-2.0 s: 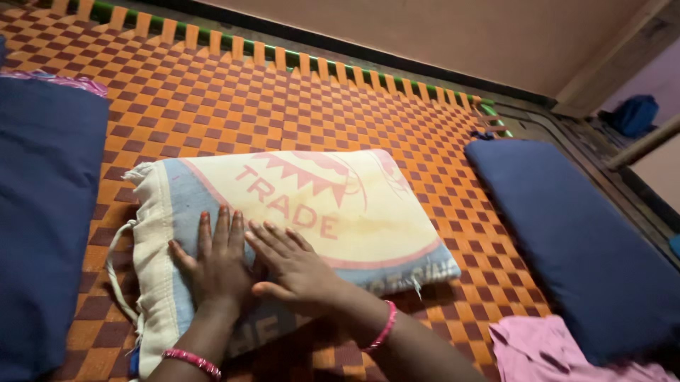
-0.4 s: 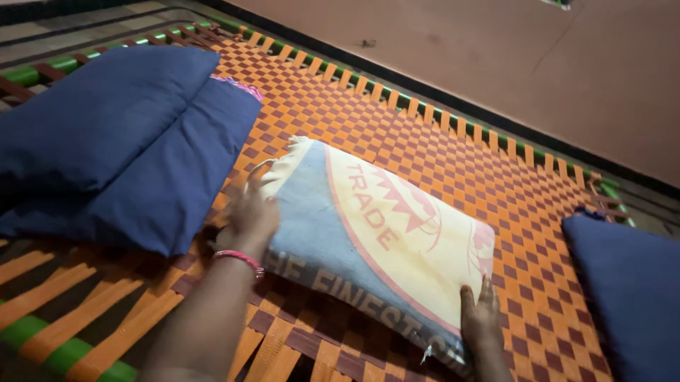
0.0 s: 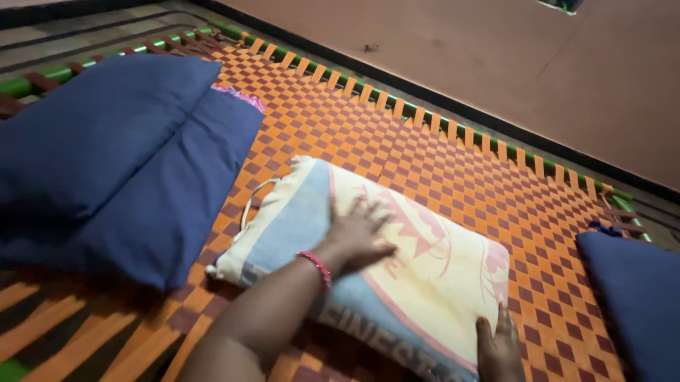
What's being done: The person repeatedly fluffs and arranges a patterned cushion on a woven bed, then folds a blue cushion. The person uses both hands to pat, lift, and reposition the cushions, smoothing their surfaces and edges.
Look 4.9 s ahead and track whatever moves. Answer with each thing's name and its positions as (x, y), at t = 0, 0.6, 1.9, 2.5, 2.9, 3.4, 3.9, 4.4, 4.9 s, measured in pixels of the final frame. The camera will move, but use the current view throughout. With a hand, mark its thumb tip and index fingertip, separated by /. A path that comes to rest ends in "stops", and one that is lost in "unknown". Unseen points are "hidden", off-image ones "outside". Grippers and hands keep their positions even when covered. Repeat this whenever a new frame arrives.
cream and light blue printed cushion: (367, 265) (363, 264) (364, 284) (352, 279) (351, 276) (339, 277) (354, 278) (358, 277) (371, 287)
left hand: (393, 250)/(388, 213) (382, 191)/(385, 179) (329, 192)/(331, 183) (407, 275)/(398, 238) (406, 273)/(399, 236) unknown
right hand: (483, 317)/(507, 303) (479, 317)/(504, 305) (475, 309)/(497, 275) (448, 272)/(455, 249) (470, 274)/(480, 252) (453, 309)/(473, 282) (396, 287)/(402, 254) (488, 268)/(486, 264) (420, 276)/(425, 251)

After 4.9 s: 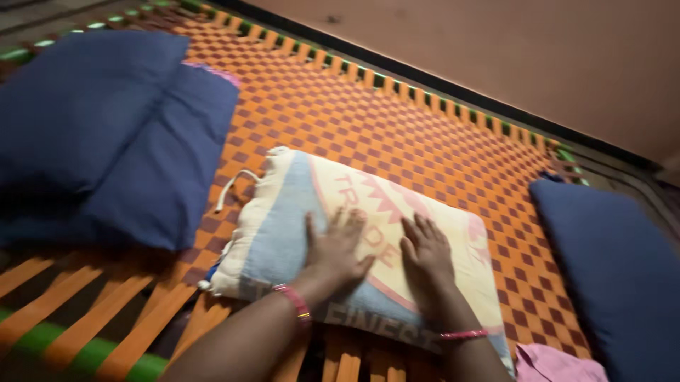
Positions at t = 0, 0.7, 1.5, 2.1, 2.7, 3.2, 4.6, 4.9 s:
cream and light blue printed cushion: (361, 255) (367, 255) (362, 249) (356, 243) (370, 254) (362, 235) outside outside
left hand: (374, 255)/(360, 216) (392, 234)/(387, 207) (376, 191)/(374, 183) (340, 176)/(317, 166) (374, 252)/(374, 224) (372, 255)/(366, 221) (344, 270)/(329, 236) (340, 272)/(325, 242)
right hand: (404, 240)/(406, 218) (403, 244)/(405, 221) (402, 247)/(406, 222) (400, 241)/(409, 218) (363, 257)/(371, 226) (449, 277)/(467, 255) outside outside

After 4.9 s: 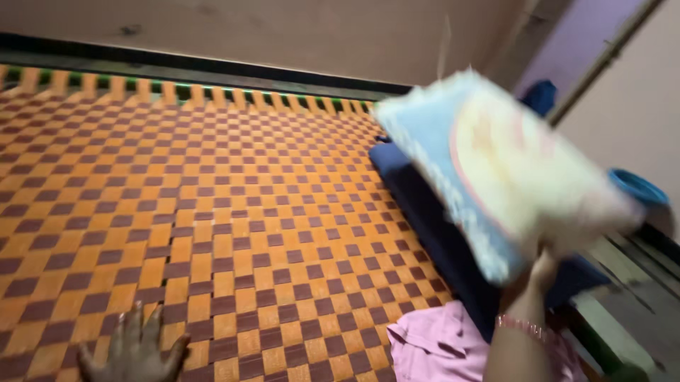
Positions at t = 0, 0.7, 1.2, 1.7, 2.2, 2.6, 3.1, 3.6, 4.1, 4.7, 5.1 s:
cream and light blue printed cushion: (499, 170) (487, 198) (476, 191) stops
blue cushion with pink patterned end: outside outside outside outside outside (49, 362) (92, 320) (95, 317) (127, 317) (106, 319) (126, 334)
left hand: (183, 340)/(153, 312) (177, 322)/(148, 291) (143, 288)/(115, 270) outside outside outside (240, 363)/(256, 310) (306, 321)/(299, 303) (334, 340)/(324, 326) (317, 228)/(313, 223) (350, 286)/(351, 273)
right hand: (549, 248)/(537, 243) (415, 254)/(445, 226) (247, 289)/(262, 256) (261, 284)/(272, 254) (223, 299)/(234, 246) (268, 317)/(244, 304) (298, 293)/(314, 296) (314, 277)/(310, 291) (331, 263)/(332, 266) (323, 294)/(319, 259) (349, 268)/(333, 266)

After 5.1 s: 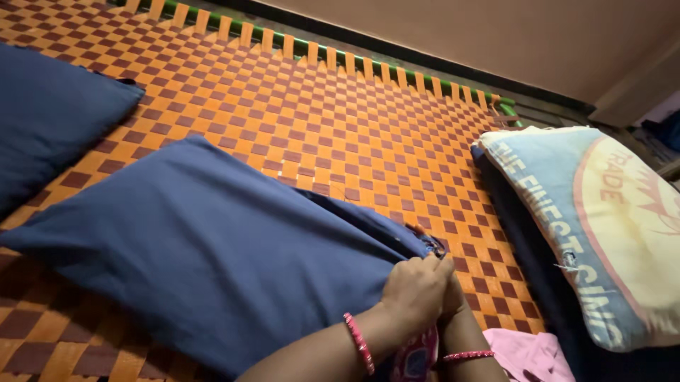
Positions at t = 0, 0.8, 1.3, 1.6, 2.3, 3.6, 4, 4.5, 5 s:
blue cushion with pink patterned end: (228, 260) (260, 267) (275, 246) (231, 235) (228, 232) (239, 218) (230, 221) (234, 215) (235, 214)
left hand: (441, 282)/(446, 269) (357, 127)/(351, 89) (322, 251)/(316, 206) (284, 259)/(270, 218) (286, 270)/(272, 229) (338, 274)/(349, 248) (351, 267)/(356, 242) (339, 263)/(350, 238) (324, 260)/(336, 237)
right hand: (431, 261)/(414, 254) (444, 254)/(433, 235) (448, 187)/(477, 165) (320, 214)/(321, 185) (279, 175)/(281, 151) (385, 289)/(375, 249) (390, 278)/(376, 248) (384, 274)/(378, 241) (415, 278)/(402, 243)

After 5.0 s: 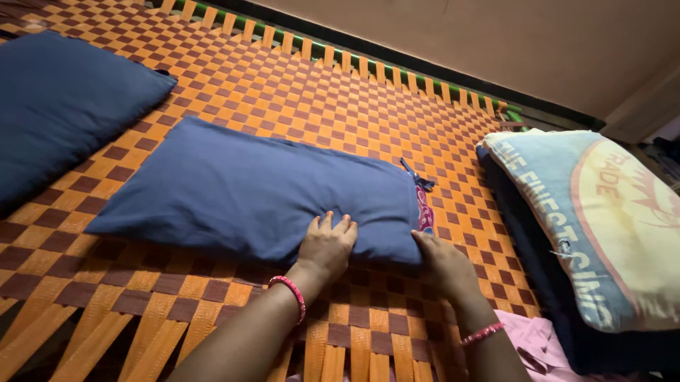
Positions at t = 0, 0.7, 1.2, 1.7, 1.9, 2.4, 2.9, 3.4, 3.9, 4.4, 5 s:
blue cushion with pink patterned end: (266, 196) (292, 208) (298, 210) (306, 211) (311, 212) (306, 221) (291, 220) (287, 220) (268, 218) (303, 223) (274, 222)
left hand: (341, 241)/(352, 221) (343, 241)/(345, 223) (272, 254)/(297, 218) (247, 250)/(283, 219) (180, 244)/(220, 197) (213, 239)/(186, 190) (190, 207)/(208, 211) (201, 222)/(200, 185) (199, 230)/(213, 194) (201, 197)/(177, 136) (223, 139)/(206, 142)
right hand: (423, 259)/(411, 228) (391, 253)/(378, 228) (369, 250)/(356, 230) (317, 249)/(301, 225) (324, 246)/(307, 225) (231, 238)/(219, 206) (175, 249)/(168, 207) (171, 230)/(149, 171) (208, 168)/(206, 98) (223, 176)/(256, 162) (293, 194)/(327, 161)

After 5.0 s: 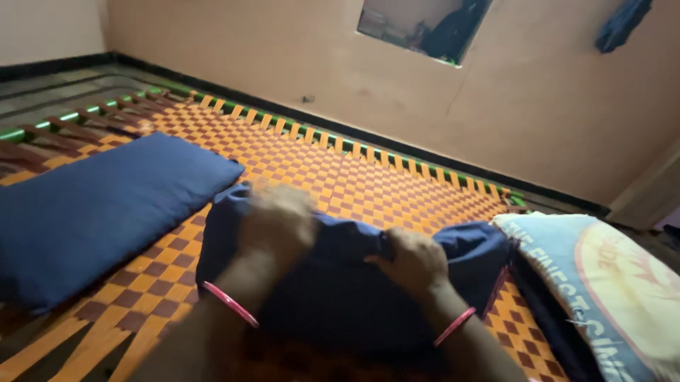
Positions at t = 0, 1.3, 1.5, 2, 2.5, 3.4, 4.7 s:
blue cushion with pink patterned end: (351, 281) (363, 299) (362, 307) (368, 305) (356, 303) (357, 309) (370, 302)
left hand: (326, 218)/(309, 220) (410, 323)/(381, 283) (357, 274)/(327, 239) (311, 259)/(287, 219) (296, 240)/(263, 229) (400, 282)/(365, 254) (256, 238)/(253, 231)
right hand: (363, 261)/(387, 236) (499, 294)/(511, 296) (490, 278)/(505, 277) (365, 271)/(380, 248) (304, 292)/(324, 241) (390, 296)/(416, 282) (509, 296)/(497, 291)

